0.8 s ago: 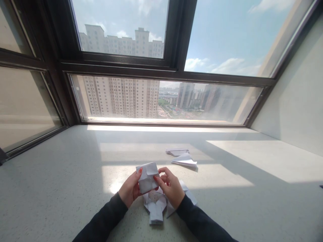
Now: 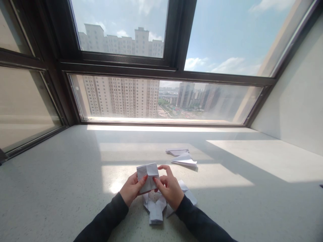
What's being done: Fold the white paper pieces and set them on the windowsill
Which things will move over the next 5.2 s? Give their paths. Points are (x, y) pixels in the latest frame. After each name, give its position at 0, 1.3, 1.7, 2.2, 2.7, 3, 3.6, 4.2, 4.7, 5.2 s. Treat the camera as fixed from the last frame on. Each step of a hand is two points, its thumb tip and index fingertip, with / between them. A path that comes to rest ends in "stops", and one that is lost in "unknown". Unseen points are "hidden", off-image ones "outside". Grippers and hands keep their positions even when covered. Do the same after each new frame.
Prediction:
square folded white paper: (148, 177) (134, 167) (139, 170) (144, 180) (146, 182) (143, 183) (147, 193) (149, 187) (150, 188) hidden
square folded white paper: (189, 196) (185, 200) (165, 173) (156, 171) (158, 169) (155, 183) (152, 180) (152, 185) (153, 185) (160, 172)
left hand: (148, 177)/(150, 173) (133, 165)/(134, 164) (139, 168)/(139, 167) (147, 175)/(148, 173) (148, 177)/(150, 175) (148, 175)/(153, 177) (151, 181)/(153, 180) (148, 174)/(153, 180) (149, 175)/(153, 180) (150, 177)/(152, 170)
right hand: (154, 179)/(157, 172) (179, 201)/(178, 185) (168, 168)/(168, 170) (165, 172)/(161, 164) (166, 169)/(161, 164) (161, 179)/(157, 169) (162, 177)/(157, 173) (158, 182)/(155, 175) (155, 182)/(157, 171) (165, 169)/(167, 171)

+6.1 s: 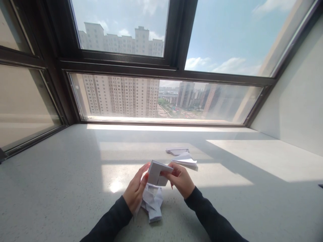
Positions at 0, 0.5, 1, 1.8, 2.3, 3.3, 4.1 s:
square folded white paper: (159, 173) (154, 179) (183, 178) (188, 173) stops
thick V-shaped folded white paper: (154, 213) (154, 213) (154, 213) (154, 213) (154, 213) (160, 232) (156, 175)
V-shaped folded white paper: (156, 192) (156, 192) (156, 192) (156, 192) (151, 188) (143, 169) (153, 171)
left hand: (148, 175)/(150, 165) (151, 178)/(153, 176) (149, 179)/(152, 176) (140, 172)/(144, 171) (142, 175)/(144, 171) (138, 166)/(136, 163) (154, 183)/(153, 172)
right hand: (162, 173)/(167, 176) (158, 177)/(159, 178) (184, 172)/(190, 178) (193, 169)/(196, 168) (151, 192)/(155, 184) outside/(163, 222) (158, 175)/(161, 176)

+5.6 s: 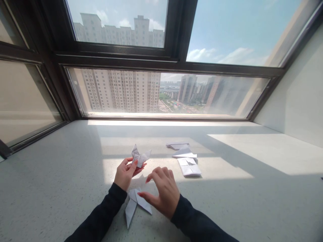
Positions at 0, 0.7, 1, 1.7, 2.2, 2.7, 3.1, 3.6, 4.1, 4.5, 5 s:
V-shaped folded white paper: (136, 202) (146, 174) (152, 168) (152, 168) (154, 168) (154, 168) (154, 168) (154, 169) (153, 178) (153, 179) (153, 176)
left hand: (140, 161)/(136, 161) (143, 163)/(138, 163) (151, 172)/(148, 170) (151, 173)/(150, 169) (153, 176)/(152, 169) (153, 174)/(152, 169) (153, 175)/(151, 168) (153, 176)/(154, 170) (151, 177)/(152, 176) (150, 179)/(150, 179) (154, 181)/(151, 171)
right hand: (141, 196)/(149, 184) (152, 178)/(151, 179) (159, 169)/(157, 171) (159, 169)/(158, 172) (160, 168)/(159, 171) (159, 168)/(158, 172) (161, 167)/(160, 166) (157, 170)/(157, 170) (154, 179)/(154, 180) stops

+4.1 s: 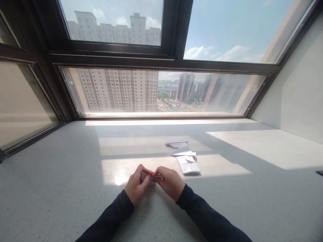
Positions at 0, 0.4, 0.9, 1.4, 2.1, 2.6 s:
V-shaped folded white paper: (152, 177) (153, 179) (152, 175) (153, 173) (197, 186) (197, 187)
left hand: (150, 176)/(151, 176) (149, 178)/(150, 179) (153, 180)/(150, 170) (154, 178)/(148, 162) (149, 170)/(151, 164) (147, 169)/(152, 170)
right hand: (154, 179)/(154, 180) (154, 179)/(153, 179) (155, 178)/(154, 178) (153, 174)/(155, 173) (197, 187)/(201, 190) (197, 186)/(207, 177)

